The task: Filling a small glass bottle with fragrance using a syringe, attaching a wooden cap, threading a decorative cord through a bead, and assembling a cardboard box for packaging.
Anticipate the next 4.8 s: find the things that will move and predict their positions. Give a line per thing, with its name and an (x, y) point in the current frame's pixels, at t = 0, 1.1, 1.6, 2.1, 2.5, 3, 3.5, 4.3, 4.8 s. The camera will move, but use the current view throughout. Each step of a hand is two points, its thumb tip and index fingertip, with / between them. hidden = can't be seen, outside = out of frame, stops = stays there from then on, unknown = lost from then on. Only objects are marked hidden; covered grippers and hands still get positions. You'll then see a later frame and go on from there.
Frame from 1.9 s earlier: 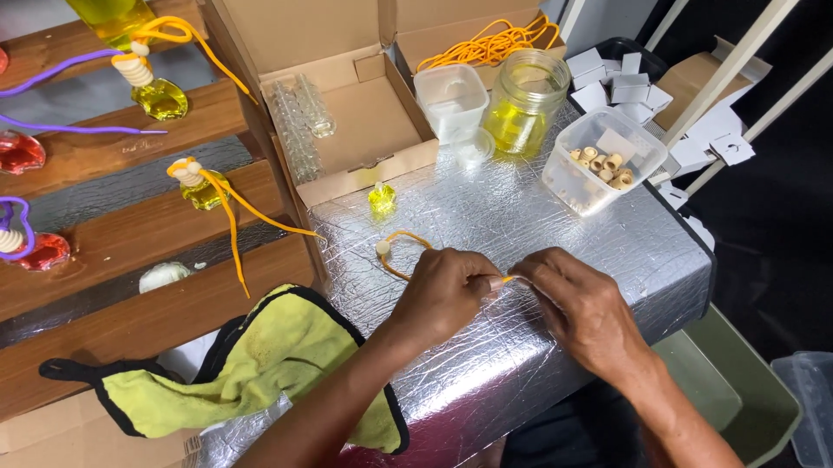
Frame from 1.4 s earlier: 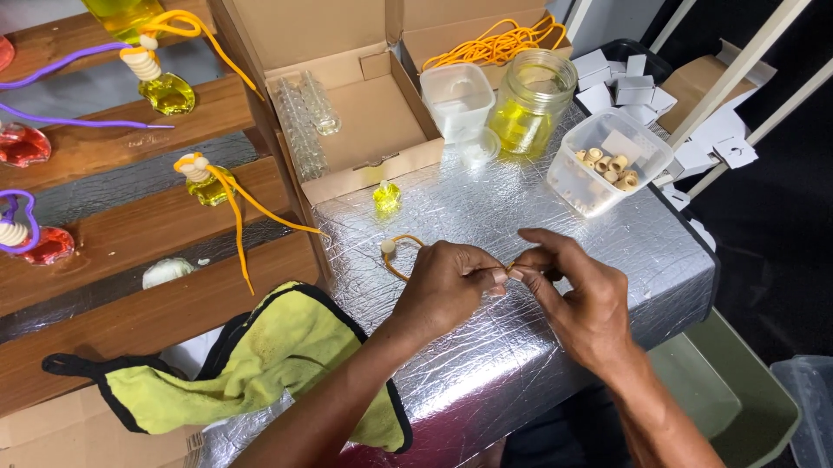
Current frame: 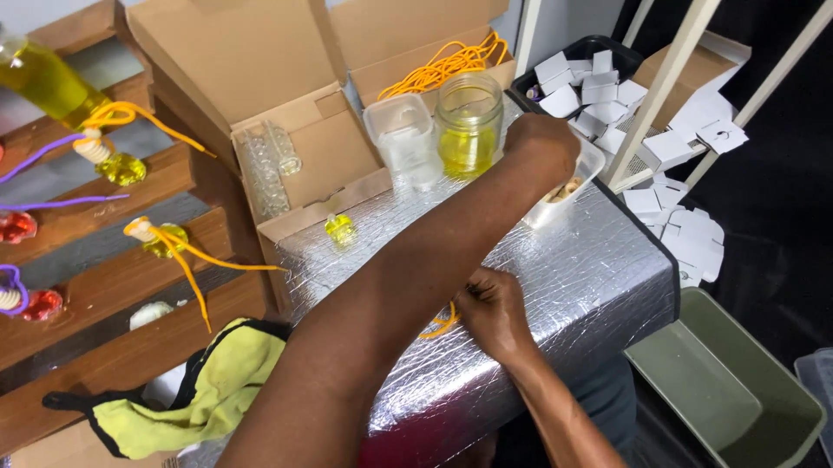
orange cord: (442, 326) (443, 322) (446, 319) (447, 319) (444, 315) (428, 315) (384, 304) (380, 303) (388, 313)
small wooden bead: hidden hidden hidden hidden hidden (412, 271) (389, 274) (393, 277) (396, 278)
left hand: (547, 162)/(550, 166) (551, 175)/(547, 177) (550, 183)/(548, 186) (545, 187)/(544, 189) (556, 164)/(558, 169) (415, 280)/(411, 261) (395, 280)/(388, 263) (396, 283)/(391, 268) (396, 281)/(392, 271)
right hand: (447, 287)/(442, 300) (454, 277)/(447, 283) (452, 270)/(442, 279) (456, 268)/(450, 276) (452, 267)/(450, 269) (443, 269)/(439, 268) (399, 272)/(398, 259) (388, 279)/(387, 277) (392, 288)/(396, 283)

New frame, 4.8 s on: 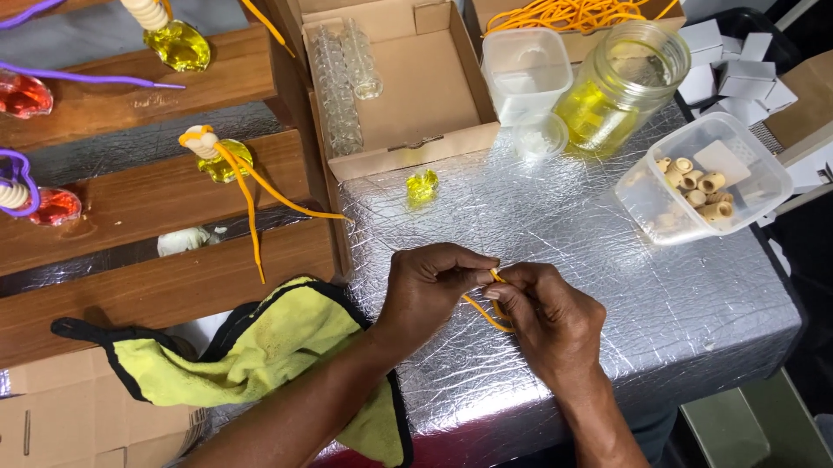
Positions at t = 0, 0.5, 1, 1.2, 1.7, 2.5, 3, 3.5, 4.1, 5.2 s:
orange cord: (487, 316) (487, 314) (489, 314) (488, 311) (493, 329) (493, 312) (485, 275) (484, 283) (489, 321) (443, 257)
wooden bottle cap: hidden hidden hidden hidden hidden (434, 317) (564, 352) (584, 354) (536, 237) (396, 186)
small wooden bead: (493, 270) (490, 264) (493, 268) (492, 266) (492, 275) (473, 277) hidden hidden (529, 250) hidden
small glass bottle of yellow fragrance: (420, 187) (420, 187) (420, 187) (420, 187) (420, 187) (420, 187) (420, 187) (420, 187) (416, 190) (447, 188)
left hand: (491, 274)/(492, 262) (488, 268)/(490, 254) (489, 269)/(489, 256) (491, 272)/(491, 257) (489, 275)/(488, 270) (467, 263)/(465, 271) (401, 211)/(404, 218) (387, 198)/(390, 206) (416, 209)/(397, 183) (412, 212)/(421, 189)
right hand: (497, 287)/(503, 281) (501, 280)/(503, 276) (495, 280)/(499, 276) (502, 279)/(500, 274) (489, 285)/(493, 264) (509, 310)/(503, 311) (555, 319)/(547, 324) (572, 337)/(560, 334) (530, 254)/(526, 209) (409, 191)/(400, 175)

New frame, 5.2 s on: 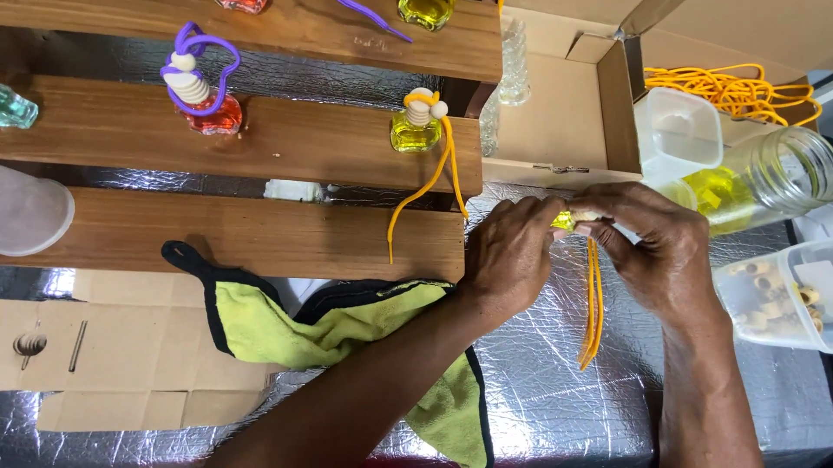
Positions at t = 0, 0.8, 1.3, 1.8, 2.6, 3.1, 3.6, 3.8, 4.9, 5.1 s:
orange cord: (594, 299) (587, 324) (555, 323) (561, 312) (563, 291) (557, 263) (561, 258) (562, 246) (563, 227) (566, 229)
wooden bottle cap: (584, 217) (589, 229) (590, 241) (610, 236) (595, 229) (585, 237) (597, 239) (587, 232) (593, 210) (594, 210)
small wooden bead: hidden (592, 238) (582, 243) (601, 232) hidden hidden (591, 238) (581, 221) (577, 199) (578, 199)
small glass bottle of yellow fragrance: (562, 221) (564, 230) (563, 240) (578, 241) (570, 238) (564, 236) (568, 244) (564, 242) (573, 229) (573, 230)
left hand: (535, 235)/(558, 218) (534, 246)/(565, 215) (534, 244)/(564, 228) (568, 239)/(584, 210) (552, 236)/(579, 217) (551, 238)/(566, 215) (560, 235)/(583, 234) (546, 235)/(573, 226) (575, 234)/(567, 200) (575, 233)/(571, 208)
right hand: (576, 223)/(570, 203) (595, 237)/(583, 213) (592, 236)/(585, 238) (609, 239)/(602, 223) (607, 255)/(599, 210) (580, 226)/(586, 227) (600, 237)/(594, 223) (587, 230)/(592, 236) (597, 223)/(604, 219) (596, 224)/(614, 217)

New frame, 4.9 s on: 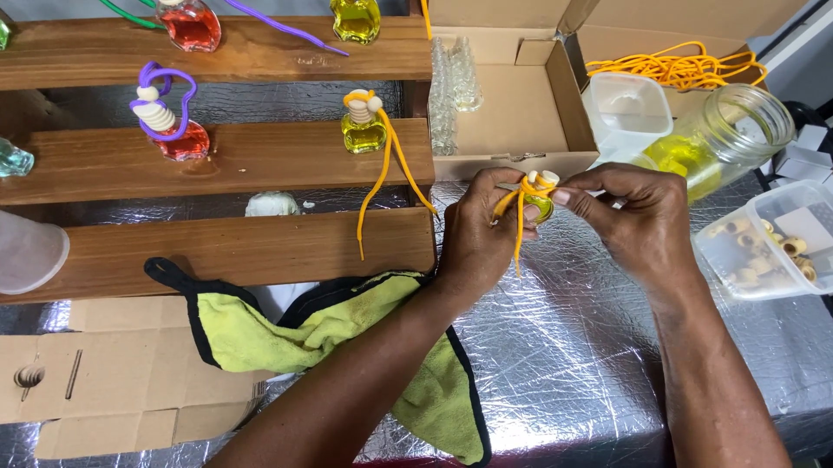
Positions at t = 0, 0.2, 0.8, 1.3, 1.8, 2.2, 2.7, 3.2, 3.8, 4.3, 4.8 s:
orange cord: (521, 203) (523, 204) (528, 196) (586, 178) (587, 194) (581, 215) (573, 241) (675, 256) (621, 248) stops
wooden bottle cap: (545, 182) (547, 182) (544, 177) (564, 210) (567, 206) (567, 212) (556, 207) (550, 196) (549, 203) stops
small wooden bead: (532, 177) (534, 177) (529, 176) (558, 201) (562, 193) hidden hidden hidden hidden (563, 215) (563, 215)
small glass bottle of yellow fragrance: (538, 208) (539, 209) (540, 206) (546, 223) (547, 223) (545, 226) (531, 217) (528, 211) (529, 218) stops
green cloth with black trim: (332, 330) (332, 330) (332, 330) (332, 330) (332, 330) (332, 330) (332, 330) (332, 330) (332, 330) (343, 343) (441, 442)
left hand: (536, 209)/(524, 180) (536, 209)/(529, 187) (539, 200)/(529, 180) (543, 226)/(550, 199) (543, 216)/(554, 201) (545, 214)/(551, 203) (526, 214)/(535, 191) (530, 231)/(525, 188) (533, 246)/(570, 189) (435, 374)/(446, 365) outside/(533, 368)
right hand: (553, 194)/(558, 189) (552, 195)/(566, 186) (547, 193)/(558, 188) (591, 175)/(603, 159) (638, 200)/(607, 141) (568, 224)/(555, 201) (552, 206)/(558, 219) (543, 194)/(550, 189) (588, 169)/(601, 180) (684, 166)/(674, 149) (571, 414)/(538, 337)

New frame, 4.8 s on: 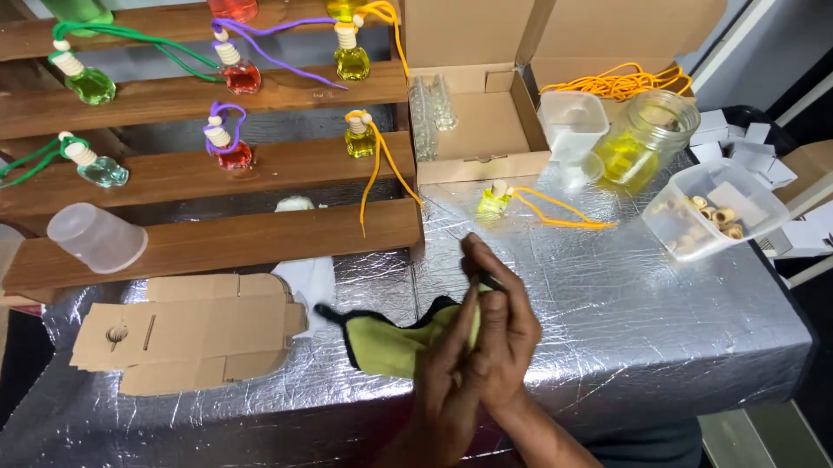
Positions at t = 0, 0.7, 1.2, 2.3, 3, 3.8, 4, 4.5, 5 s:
green cloth with black trim: (416, 338) (473, 316) (395, 300) (377, 308) (372, 301) stops
die-cut cardboard box blank: (189, 333) (189, 333) (189, 333) (149, 337) (496, 261) (525, 262) (520, 265) (525, 280) (526, 290)
left hand: (484, 353)/(478, 281) (442, 366)/(462, 344) (323, 330)/(325, 292) outside/(3, 351) (462, 178)/(442, 143) (499, 221)/(498, 188) (509, 234)/(500, 194) (515, 238)/(512, 208) (512, 235)/(514, 205)
right hand: (496, 296)/(477, 255) (561, 256)/(540, 234) (502, 196)/(498, 169) (388, 343)/(371, 313) (535, 287)/(525, 270) (555, 284)/(567, 238) (547, 288)/(555, 242) (547, 239)/(564, 198) (543, 239)/(549, 213)

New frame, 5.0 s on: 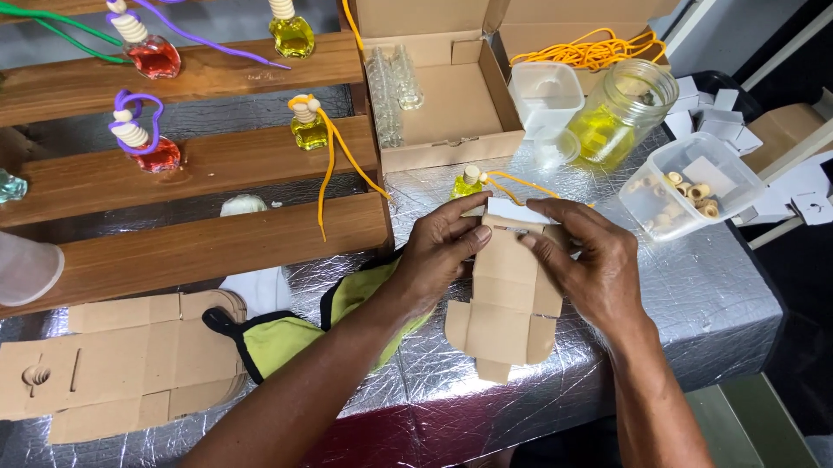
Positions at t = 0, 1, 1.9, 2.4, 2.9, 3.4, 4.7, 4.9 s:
die-cut cardboard box blank: (508, 286) (492, 293) (503, 289) (509, 287) (516, 282) (526, 286) (515, 280) (514, 284)
left hand: (491, 229)/(490, 194) (463, 222)/(480, 202) (489, 237)/(495, 208) (502, 246)/(497, 217) (498, 240)/(496, 213) (504, 248)/(500, 217) (495, 252)/(498, 224) (502, 254)/(505, 225)
right hand: (525, 235)/(531, 206) (515, 265)/(502, 252) (528, 227)/(520, 209) (567, 215)/(560, 195) (564, 243)/(574, 236) (579, 232)/(582, 231) (574, 243)/(572, 238) (555, 244)/(557, 239)

